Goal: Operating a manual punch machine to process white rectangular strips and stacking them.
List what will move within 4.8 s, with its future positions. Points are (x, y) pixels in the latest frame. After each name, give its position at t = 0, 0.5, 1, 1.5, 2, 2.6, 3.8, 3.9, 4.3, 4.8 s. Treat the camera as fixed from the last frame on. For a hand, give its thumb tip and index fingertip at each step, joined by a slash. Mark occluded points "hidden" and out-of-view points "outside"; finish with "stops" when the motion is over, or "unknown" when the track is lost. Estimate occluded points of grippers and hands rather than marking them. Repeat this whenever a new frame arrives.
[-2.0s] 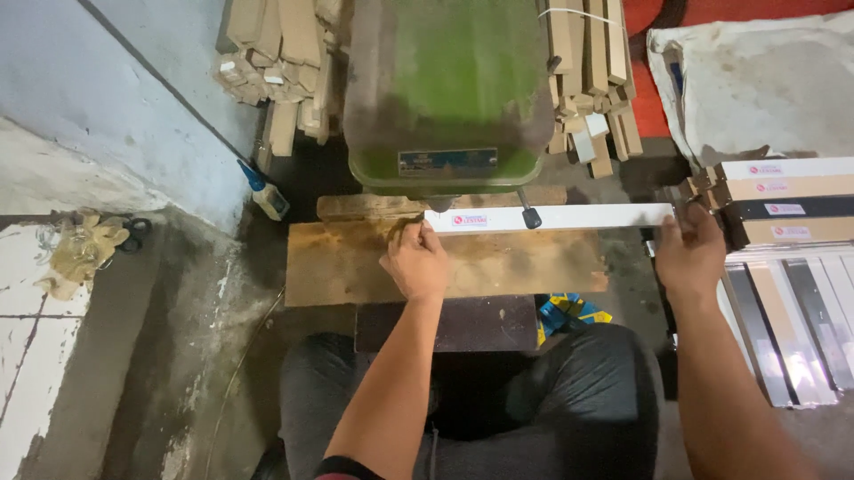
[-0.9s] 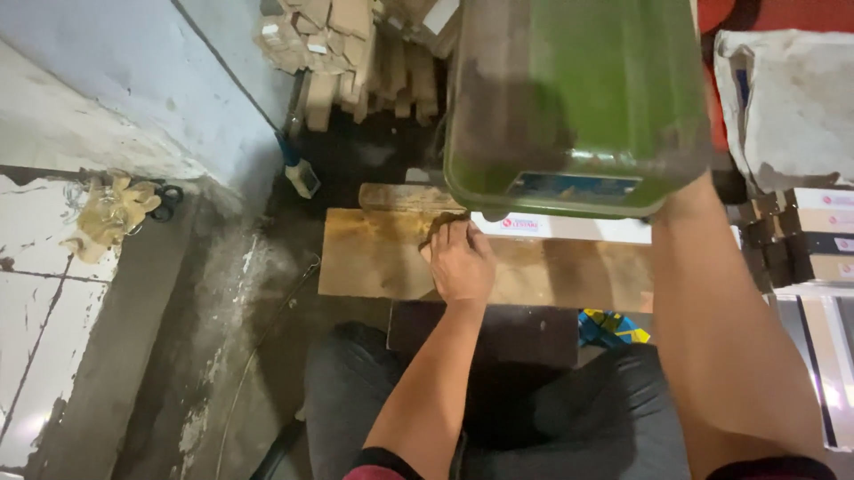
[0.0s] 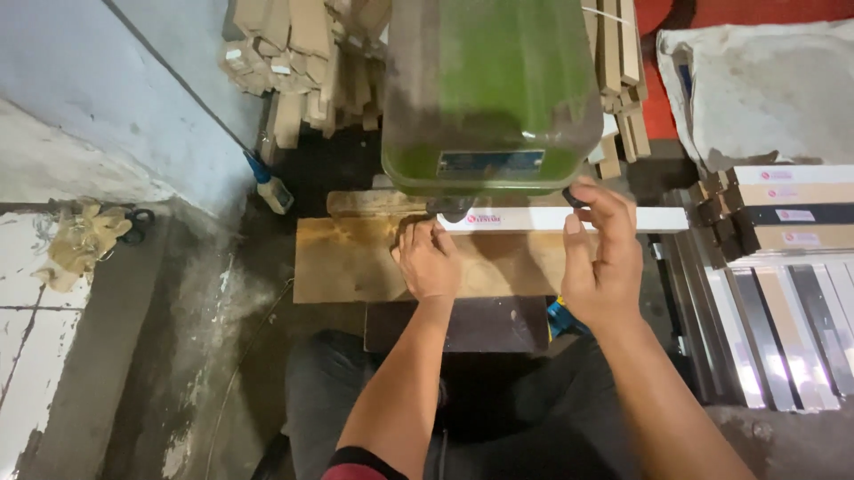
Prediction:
bundle of long strips with a white top and pink logo: (560, 219) (561, 220) (565, 219) (558, 220) (565, 220) (444, 239) (400, 219) stops
machine lever with black knobs: (575, 196) (580, 190) (539, 216) (573, 183) (551, 216) (551, 216) (551, 216) (553, 217) (560, 206) (577, 205)
left hand: (437, 228)/(436, 232) (438, 222)/(436, 234) (437, 225)/(436, 233) (437, 228)/(438, 234) (439, 223)/(441, 232) (313, 245)/(314, 249) (417, 240)/(413, 224) (439, 245)/(434, 225) (433, 250)/(435, 226) (430, 247)/(434, 224)
right hand: (577, 218)/(577, 191) (583, 201)/(579, 185) (601, 89)/(597, 87) (558, 191)/(542, 199) (687, 226)/(686, 225) (572, 247)/(569, 243) (553, 232)/(547, 229) (569, 224)/(559, 221) (542, 209)/(541, 221) (543, 129)/(539, 123)

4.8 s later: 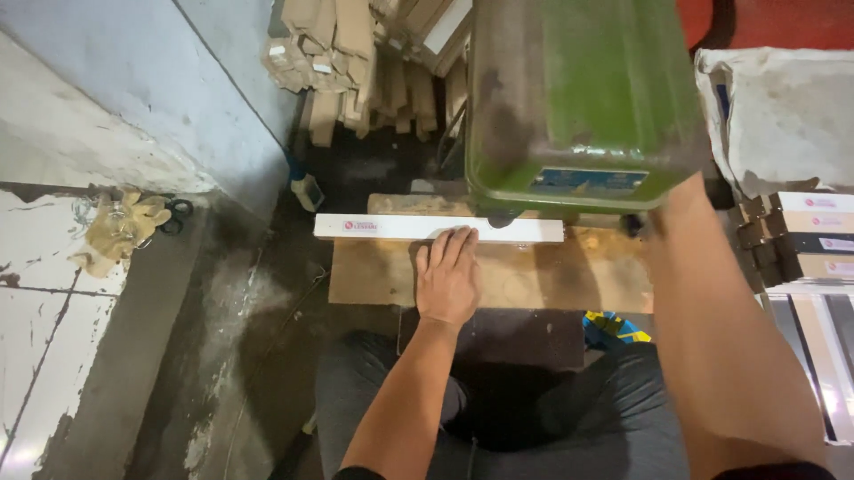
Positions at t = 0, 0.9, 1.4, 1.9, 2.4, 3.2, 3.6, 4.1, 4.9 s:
bundle of long strips with a white top and pink logo: (439, 228) (440, 234) (439, 232) (441, 232) (440, 230) (423, 236) (387, 234) stops
machine lever with black knobs: (631, 223) (647, 222) (647, 218) (604, 242) (596, 224) (600, 236) stops
left hand: (471, 255)/(476, 232) (478, 268)/(484, 236) (477, 267)/(485, 237) (482, 268)/(483, 237) (478, 264)/(484, 238) (320, 236)/(297, 235) (284, 238)/(261, 239) (284, 233)/(257, 228) (478, 267)/(476, 235)
right hand: (601, 144)/(597, 138) (655, 253)/(647, 221) (653, 234)/(651, 214) (681, 119)/(682, 111) (613, 221)/(604, 214) (542, 250)/(545, 247) (508, 242)/(508, 242) (510, 240)/(510, 239) (627, 247)/(593, 267)

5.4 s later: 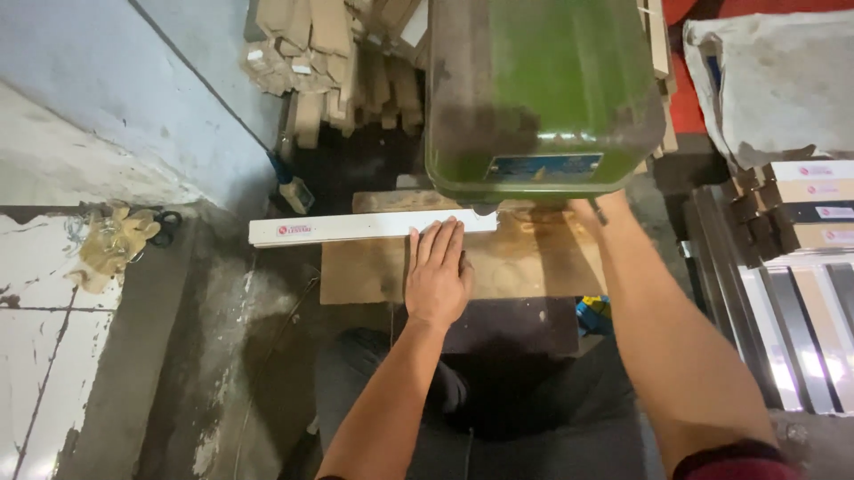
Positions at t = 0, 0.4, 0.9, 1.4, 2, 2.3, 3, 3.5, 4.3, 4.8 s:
bundle of long strips with a white top and pink logo: (372, 227) (373, 227) (374, 230) (375, 230) (376, 229) (378, 229) (374, 228) (377, 226) (548, 242) (559, 235)
machine lever with black knobs: (598, 211) (614, 204) (632, 183) (620, 195) (570, 205) (588, 224) (591, 216) stops
left hand: (463, 258)/(461, 224) (462, 258)/(461, 223) (463, 260)/(462, 222) (468, 262)/(469, 223) (472, 259)/(468, 223) (473, 260)/(468, 222) (470, 258)/(468, 222) (297, 226)/(255, 234) (433, 255)/(426, 233) (447, 249)/(438, 227)
right hand: (549, 154)/(542, 169) (592, 55)/(582, 55) (647, 193)/(631, 175) (635, 222)/(624, 197) (655, 153)/(667, 136) (648, 82)/(644, 75) (614, 211)/(599, 231) (501, 230)/(505, 227) (671, 235)/(669, 231) (670, 228)/(682, 228)

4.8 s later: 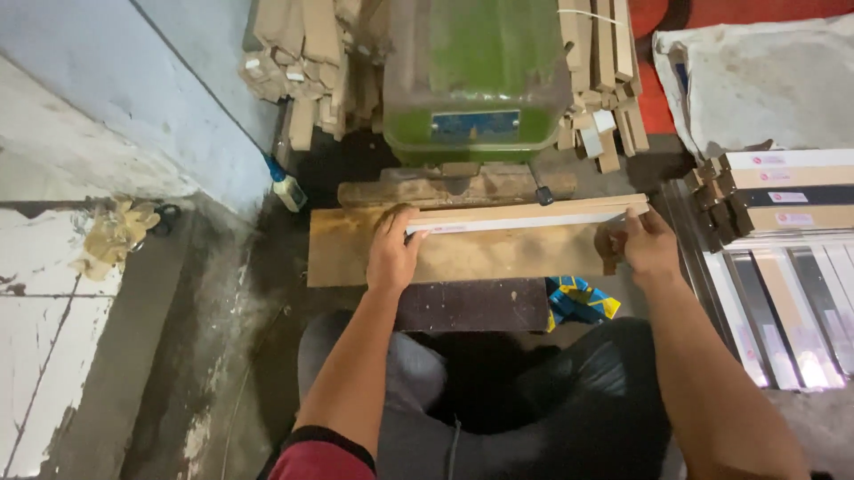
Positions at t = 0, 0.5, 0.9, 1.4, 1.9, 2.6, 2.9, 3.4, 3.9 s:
machine lever with black knobs: (543, 193) (543, 193) (543, 193) (543, 193) (572, 179) (548, 197) (548, 197) (542, 196) (572, 185)
left hand: (423, 232)/(414, 211) (423, 226)/(412, 205) (428, 219)/(421, 199) (428, 219)/(424, 200) (428, 221)/(424, 201) (429, 219)/(425, 199) (424, 216)/(420, 200) stops
right hand: (626, 207)/(640, 208) (628, 200)/(653, 195) (635, 201)/(648, 199) (575, 190)/(567, 188) (545, 178)/(549, 197) (533, 226)/(536, 224) (530, 223)/(528, 202) (556, 185)/(546, 205) (531, 182)/(542, 188)

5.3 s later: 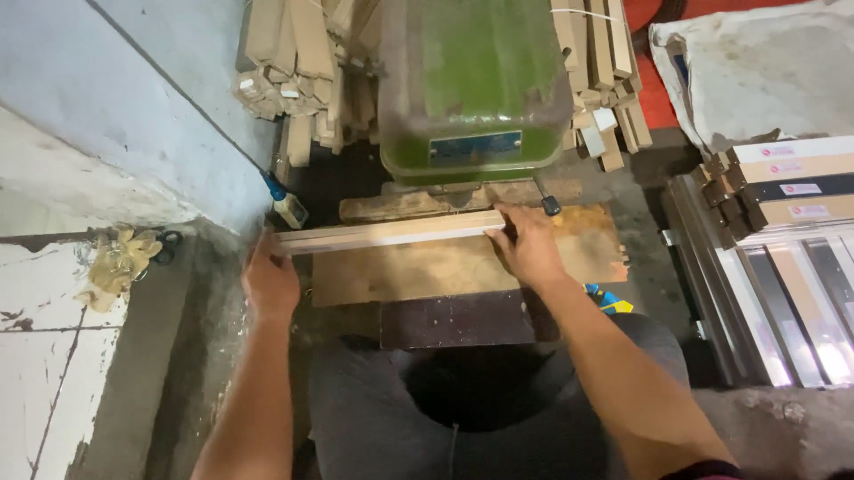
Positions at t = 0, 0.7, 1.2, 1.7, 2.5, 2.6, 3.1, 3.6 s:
machine lever with black knobs: (550, 203) (550, 203) (545, 202) (575, 189) (557, 189) (574, 190) (548, 203) hidden
left hand: (292, 258)/(273, 230) (453, 229)/(443, 209) (450, 228)/(443, 209) (451, 228)/(445, 209) (451, 224)/(447, 204) (450, 224)/(446, 205) (451, 224)/(448, 204) (398, 243)/(398, 224)
right hand: (490, 233)/(495, 209) (488, 232)/(503, 208) (548, 197)/(539, 209) (548, 196)/(555, 207) (543, 192)/(553, 208) (549, 189)/(546, 193) (559, 207)/(554, 239) (653, 356)/(639, 335)

